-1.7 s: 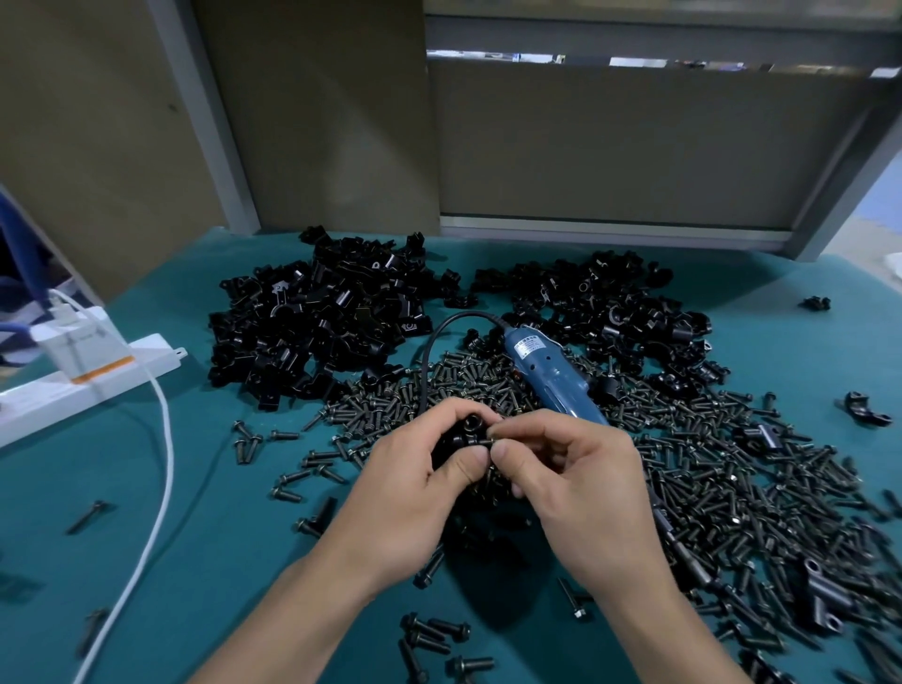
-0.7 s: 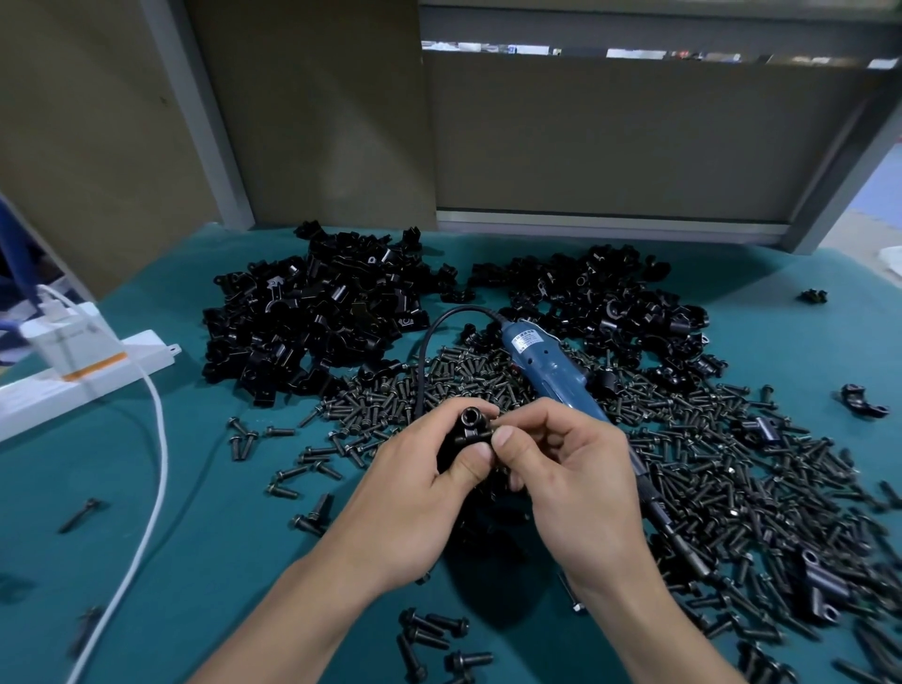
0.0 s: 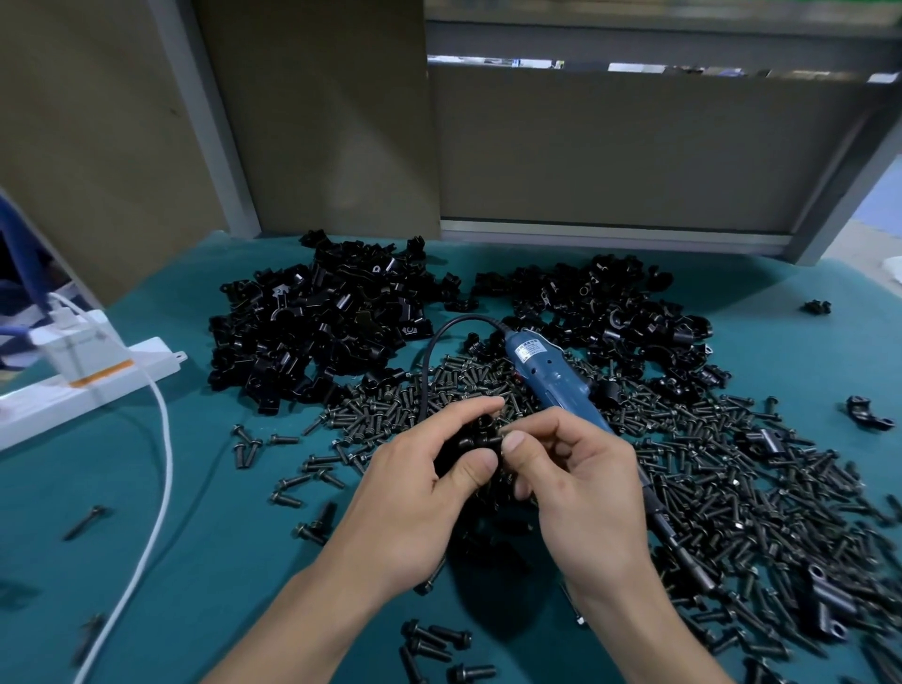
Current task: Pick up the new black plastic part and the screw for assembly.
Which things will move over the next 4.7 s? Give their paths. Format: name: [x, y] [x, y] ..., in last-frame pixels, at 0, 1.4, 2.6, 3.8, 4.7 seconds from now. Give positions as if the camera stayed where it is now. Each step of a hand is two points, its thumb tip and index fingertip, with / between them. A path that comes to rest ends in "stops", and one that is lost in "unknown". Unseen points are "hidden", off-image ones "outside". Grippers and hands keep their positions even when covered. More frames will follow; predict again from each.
black plastic clamp: [469, 441] [464, 448] [461, 452] [465, 460] [469, 449]
left hand: [493, 445]/[504, 389] [479, 463]/[506, 414] [481, 469]/[510, 433] [481, 479]/[513, 431] [485, 465]/[517, 428]
right hand: [500, 435]/[497, 441] [497, 440]/[495, 456] [494, 442]/[495, 473] [500, 433]/[507, 490] [507, 429]/[520, 485]

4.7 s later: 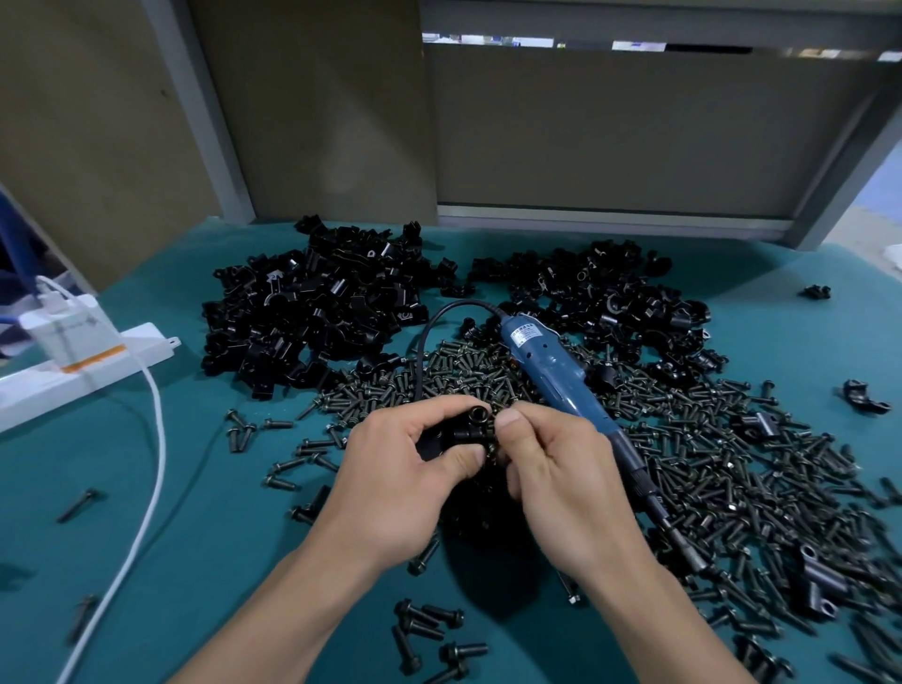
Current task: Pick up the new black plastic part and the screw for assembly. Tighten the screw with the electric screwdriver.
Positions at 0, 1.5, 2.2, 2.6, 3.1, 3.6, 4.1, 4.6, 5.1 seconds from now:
blue electric screwdriver: [579, 403] [579, 403] [568, 396] [607, 367] [638, 367] [646, 401] [644, 399] [638, 397] [635, 396]
black plastic clamp: [462, 432] [456, 431] [433, 422] [351, 369] [437, 441] [441, 450] [441, 445] [440, 450] [436, 451]
dark metal screw: [492, 433] [487, 431] [458, 419] [463, 430] [468, 443] [474, 455] [465, 445] [458, 441] [451, 446]
left hand: [479, 448]/[510, 410] [473, 446]/[499, 411] [476, 432]/[465, 411] [387, 363]/[383, 352] [479, 467]/[461, 445] [466, 476]/[458, 467] [465, 469]/[440, 476] [468, 470]/[453, 475] [465, 471]/[440, 482]
right hand: [500, 411]/[513, 467] [493, 415]/[507, 466] [548, 402]/[567, 347] [564, 363]/[599, 365] [613, 317]/[611, 332] [629, 352]/[642, 364] [622, 355]/[634, 365] [617, 354]/[634, 355] [610, 354]/[627, 358]

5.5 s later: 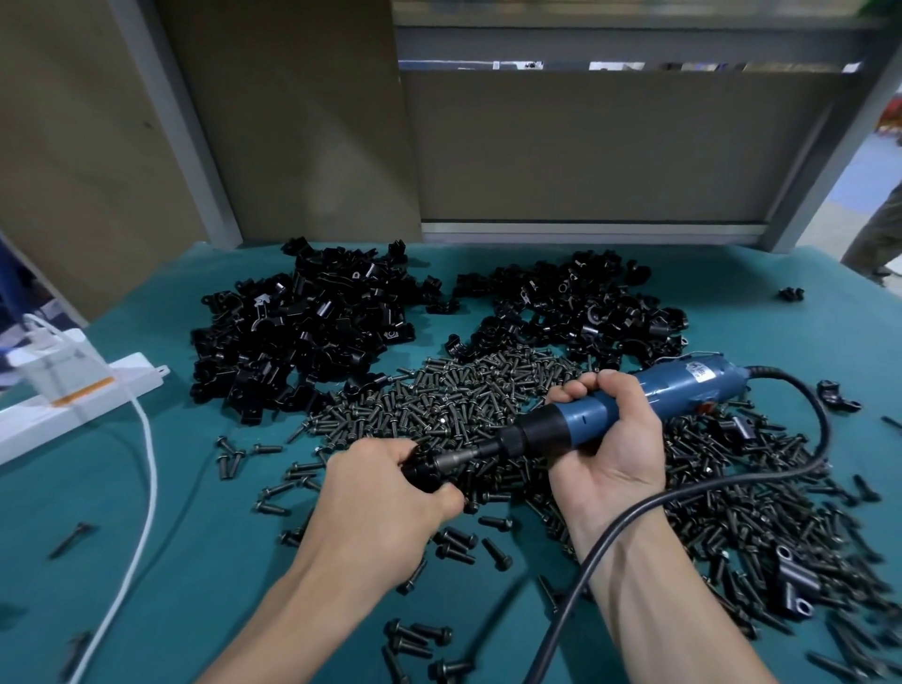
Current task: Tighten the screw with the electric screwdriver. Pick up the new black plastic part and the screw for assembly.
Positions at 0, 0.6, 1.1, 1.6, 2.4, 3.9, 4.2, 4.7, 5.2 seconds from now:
blue electric screwdriver: [609, 409] [604, 408] [602, 409] [599, 402] [553, 368] [534, 389] stops
black plastic clamp: [421, 467] [421, 470] [420, 469] [420, 467] [347, 410] [377, 427] [388, 435] [392, 436] [422, 450]
left hand: [449, 487]/[425, 499] [449, 485]/[429, 494] [447, 486]/[422, 489] [449, 487]/[439, 477] [377, 416]/[376, 394] [413, 432]/[398, 419] [428, 453]/[406, 432] [428, 460]/[405, 434] [462, 478]/[447, 457]
right hand: [580, 369]/[596, 375] [574, 369]/[591, 375] [573, 367]/[589, 371] [576, 366]/[591, 352] [515, 344]/[550, 327] [495, 456]/[489, 468] [499, 451]/[496, 460] [466, 504]/[447, 500] [489, 450]/[487, 447]

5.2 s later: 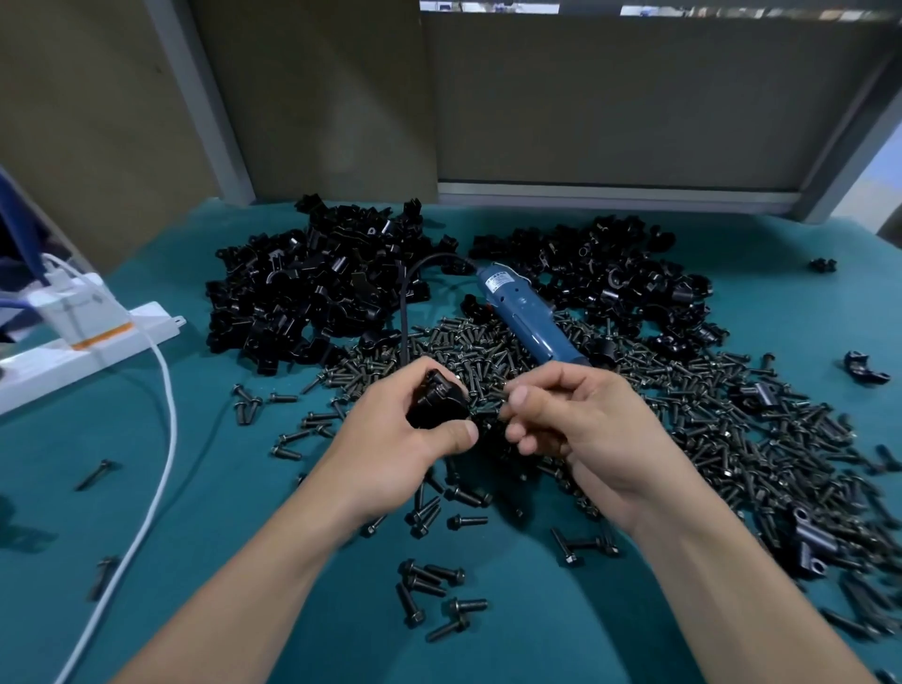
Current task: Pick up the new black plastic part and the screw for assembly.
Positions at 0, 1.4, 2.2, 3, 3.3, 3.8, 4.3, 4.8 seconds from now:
black plastic clamp: [438, 401] [452, 411] [450, 414] [452, 414] [449, 413] [448, 409] [451, 420] [452, 416]
dark metal screw: [502, 410] [485, 416] [486, 418] [479, 404] [478, 403] [486, 413] stops
left hand: [478, 430]/[464, 408] [492, 449]/[484, 426] [484, 446]/[473, 420] [480, 445]/[473, 421] [476, 446]/[471, 420] [476, 438]/[469, 413] [474, 451]/[477, 419] [474, 448]/[478, 410]
right hand: [507, 402]/[505, 399] [488, 415]/[503, 438] [494, 411]/[495, 426] [484, 387]/[498, 433] [484, 395]/[498, 428] [490, 409]/[497, 423] [492, 412]/[499, 428] [494, 390]/[510, 436]

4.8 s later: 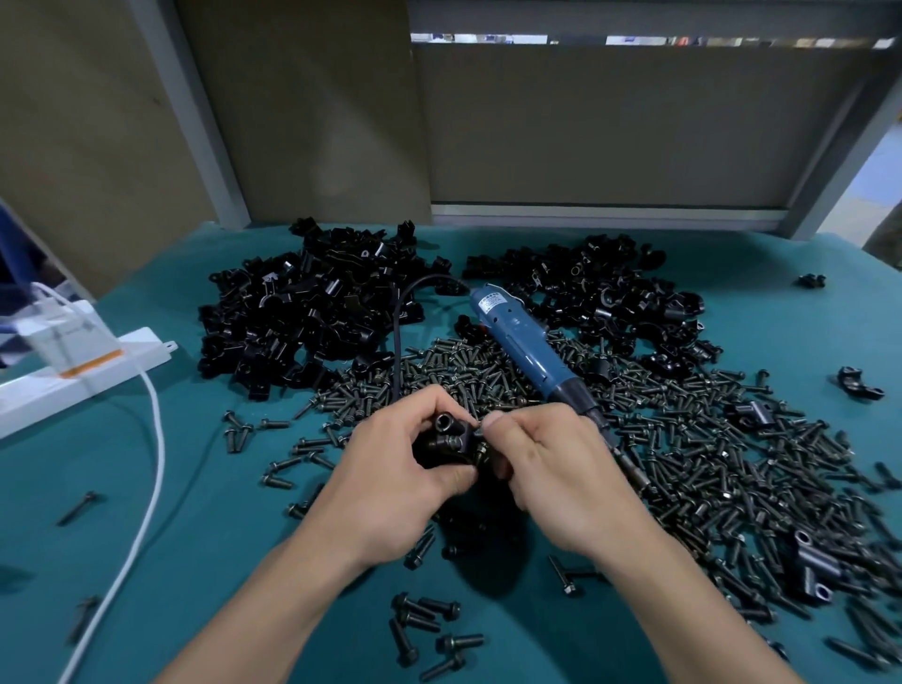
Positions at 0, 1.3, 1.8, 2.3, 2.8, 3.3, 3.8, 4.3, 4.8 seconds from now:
black plastic clamp: [445, 441] [450, 447] [464, 432] [453, 438] [456, 439] [425, 416] [399, 413] [394, 418] [373, 405]
dark metal screw: [481, 443] [480, 430] [484, 417] [485, 426] [495, 427] hidden hidden hidden hidden
left hand: [469, 473]/[471, 435] [479, 481]/[485, 427] [482, 460]/[478, 434] [475, 464]/[480, 417] [479, 467]/[480, 425] [422, 410]/[437, 393] [410, 376]/[424, 399] [406, 399]/[408, 404] [389, 385]/[379, 401]
right hand: [488, 413]/[505, 460] [487, 421]/[489, 459] [489, 400]/[481, 427] [490, 412]/[497, 447] [497, 392]/[498, 449] [530, 421]/[535, 458] [537, 472]/[517, 448] [526, 432]/[507, 434] [413, 500]/[390, 489]

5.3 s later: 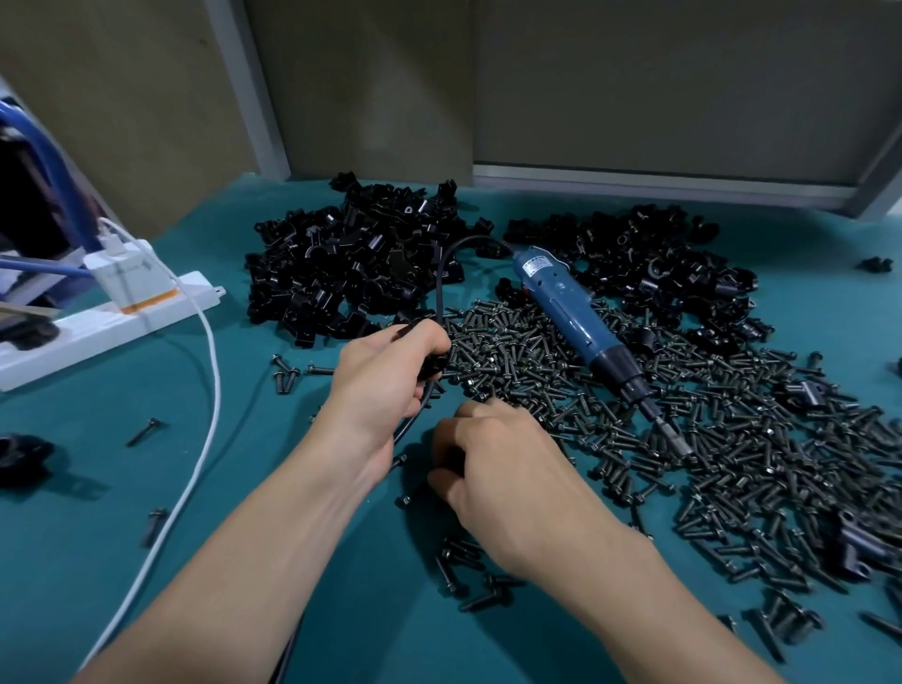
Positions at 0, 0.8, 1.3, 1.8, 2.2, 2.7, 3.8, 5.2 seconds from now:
black plastic clamp: [427, 357] [487, 386] [493, 383] [482, 385] [495, 401] [486, 393] [490, 392] [492, 399]
dark metal screw: hidden [525, 377] [524, 376] [520, 376] [531, 395] [522, 388] [527, 387] [527, 395]
left hand: [444, 343]/[430, 346] [520, 410]/[537, 375] [526, 383]/[541, 379] [516, 388]/[530, 387] [522, 409]/[540, 398] [516, 397]/[528, 392] [521, 404]/[536, 395] [520, 411]/[537, 404]
right hand: [426, 459]/[427, 451] [527, 374]/[529, 369] [529, 363]/[532, 373] [522, 362]/[527, 381] [531, 348]/[516, 407] [525, 371]/[526, 403] [527, 369]/[532, 402] [531, 384]/[533, 405]

